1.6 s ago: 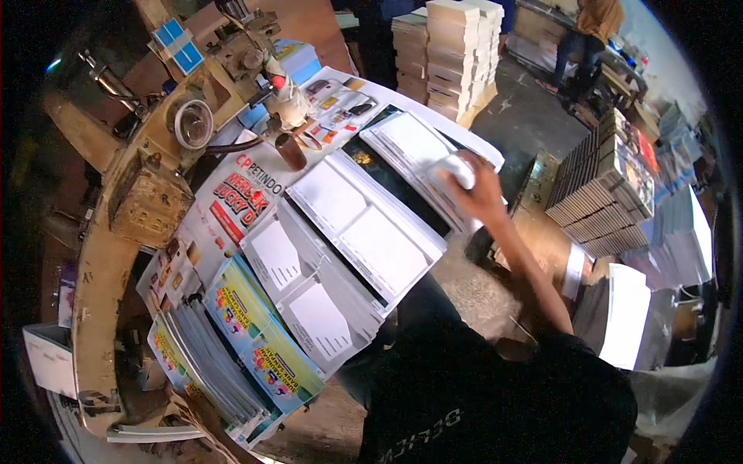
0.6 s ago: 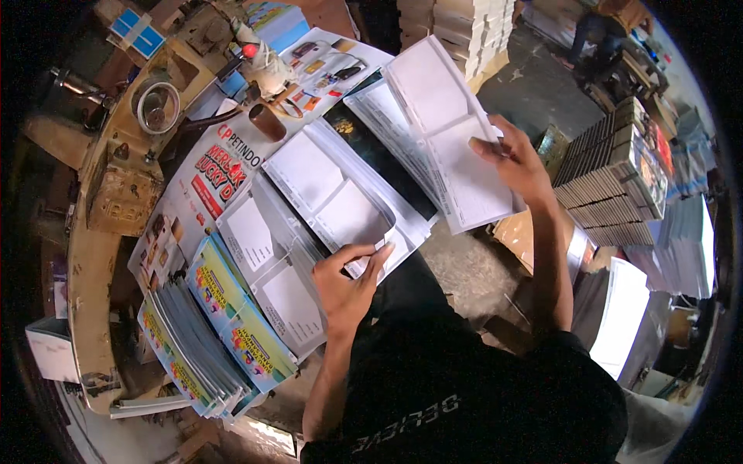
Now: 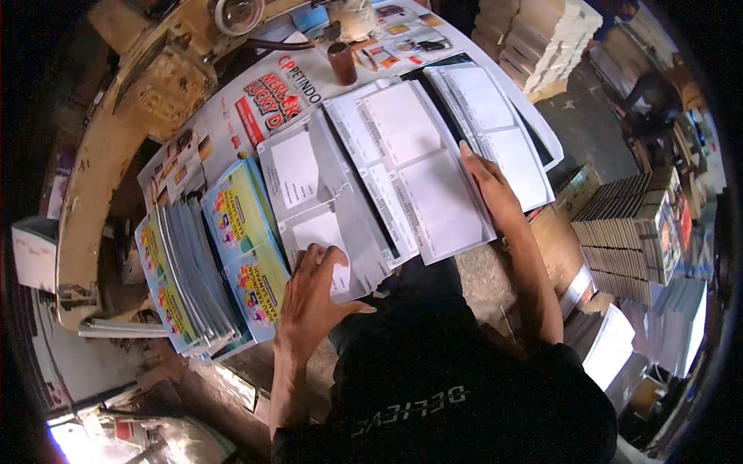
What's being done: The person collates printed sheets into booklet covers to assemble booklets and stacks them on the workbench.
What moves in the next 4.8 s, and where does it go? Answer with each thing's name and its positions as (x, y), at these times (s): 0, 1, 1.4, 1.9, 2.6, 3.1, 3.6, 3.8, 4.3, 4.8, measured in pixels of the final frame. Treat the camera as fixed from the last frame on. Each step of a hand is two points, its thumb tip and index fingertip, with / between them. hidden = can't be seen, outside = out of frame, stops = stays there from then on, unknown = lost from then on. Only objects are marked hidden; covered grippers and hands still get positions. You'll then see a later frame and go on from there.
grey printed sheet: (311, 209) (332, 204) (342, 204) (319, 199) hidden hidden hidden hidden hidden hidden
colorful booklet cover: (247, 253) (247, 253) (256, 254) (255, 249) (269, 248) (154, 280) hidden hidden hidden hidden
white printed form sheet: (493, 130) (493, 130) (493, 130) (493, 130) (493, 130) (493, 130) (495, 132) (490, 132) (517, 137) (429, 175)
white printed form sheet: hidden (399, 158) (399, 158) (399, 158) (399, 158) (399, 158) (399, 158) (399, 158) (396, 150) (376, 173)
left hand: (362, 289)/(344, 267) (356, 257)/(310, 227) (294, 325)/(268, 291) (277, 322)/(272, 313) (254, 307)/(252, 296) (187, 288)/(172, 281) (182, 247)/(171, 238) (407, 216)/(397, 203) (437, 224)/(426, 220) (418, 262)/(398, 240)
right hand: (467, 148)/(461, 157) (361, 219)/(366, 181) (366, 217)/(369, 183) (338, 210)/(344, 173) (282, 269)/(285, 225) outside (523, 139)/(532, 136) (512, 151)/(527, 139) (534, 148)/(539, 136) (464, 161)/(467, 149)

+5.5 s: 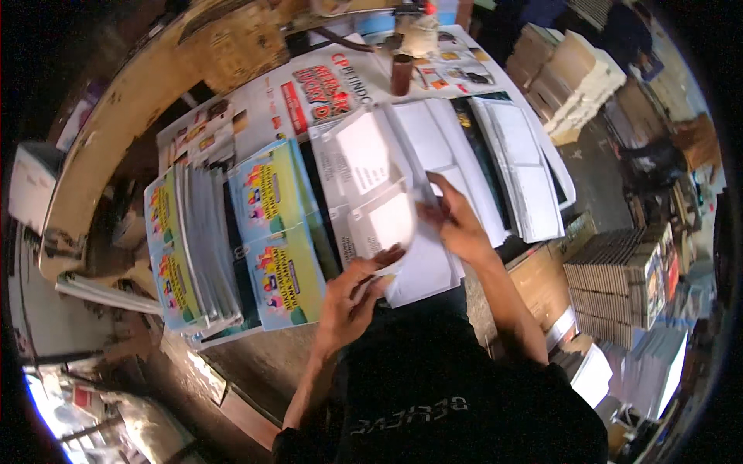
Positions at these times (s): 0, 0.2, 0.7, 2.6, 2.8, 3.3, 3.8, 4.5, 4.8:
grey printed sheet: (367, 195) (390, 206) (382, 203) hidden hidden hidden hidden hidden hidden
white printed form sheet: (522, 166) (522, 166) (522, 166) (548, 184) (528, 168) (448, 187) (475, 177) hidden hidden
white printed form sheet: (441, 157) (441, 157) (441, 157) (446, 171) (435, 168) (408, 191) (423, 181) hidden hidden
grey printed sheet: hidden hidden hidden (356, 202) (356, 202) (356, 202) (359, 208) (382, 207) (380, 203)
left hand: (384, 282)/(376, 273) (336, 299)/(319, 279) (281, 308)/(282, 303) (475, 244)/(464, 236) (466, 245)/(456, 242) (467, 275)/(455, 253) (381, 275)/(380, 263) (318, 310)/(303, 285) (301, 316)/(290, 303)
right hand: (422, 211)/(424, 180) (424, 202)/(421, 186) (394, 208)/(405, 176) (577, 215)/(584, 195) (560, 196)/(567, 178) (496, 209)/(497, 189) (498, 196)/(504, 172) (423, 215)/(427, 197) (407, 224)/(416, 195)

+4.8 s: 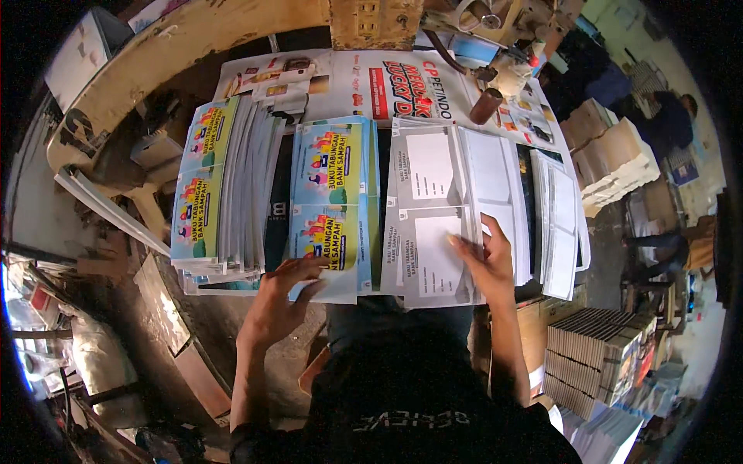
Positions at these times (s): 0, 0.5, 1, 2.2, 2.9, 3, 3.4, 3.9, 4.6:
grey printed sheet: (432, 211) (376, 259) hidden hidden hidden hidden hidden hidden hidden
colorful booklet cover: (327, 209) (342, 199) (311, 203) hidden hidden hidden hidden hidden hidden
stack of collated booklets: (221, 186) (221, 186) (221, 186) (224, 185) (224, 167) (227, 159) (273, 97) (287, 80) (296, 80)
left hand: (327, 293)/(321, 276) (316, 290)/(310, 291) (287, 242)/(267, 220) (193, 266)/(197, 255) (203, 215)/(197, 214) (208, 204)/(198, 200) (253, 126)/(214, 149) (277, 91)/(258, 87) (279, 62)/(283, 63)
right hand: (457, 238)/(469, 216) (390, 247)/(396, 208) (341, 270)/(357, 221) (353, 369)/(347, 358) (343, 384)/(334, 368) (340, 385)/(330, 369) (352, 369)/(345, 357) (362, 353)/(351, 338) (374, 286)/(366, 278)

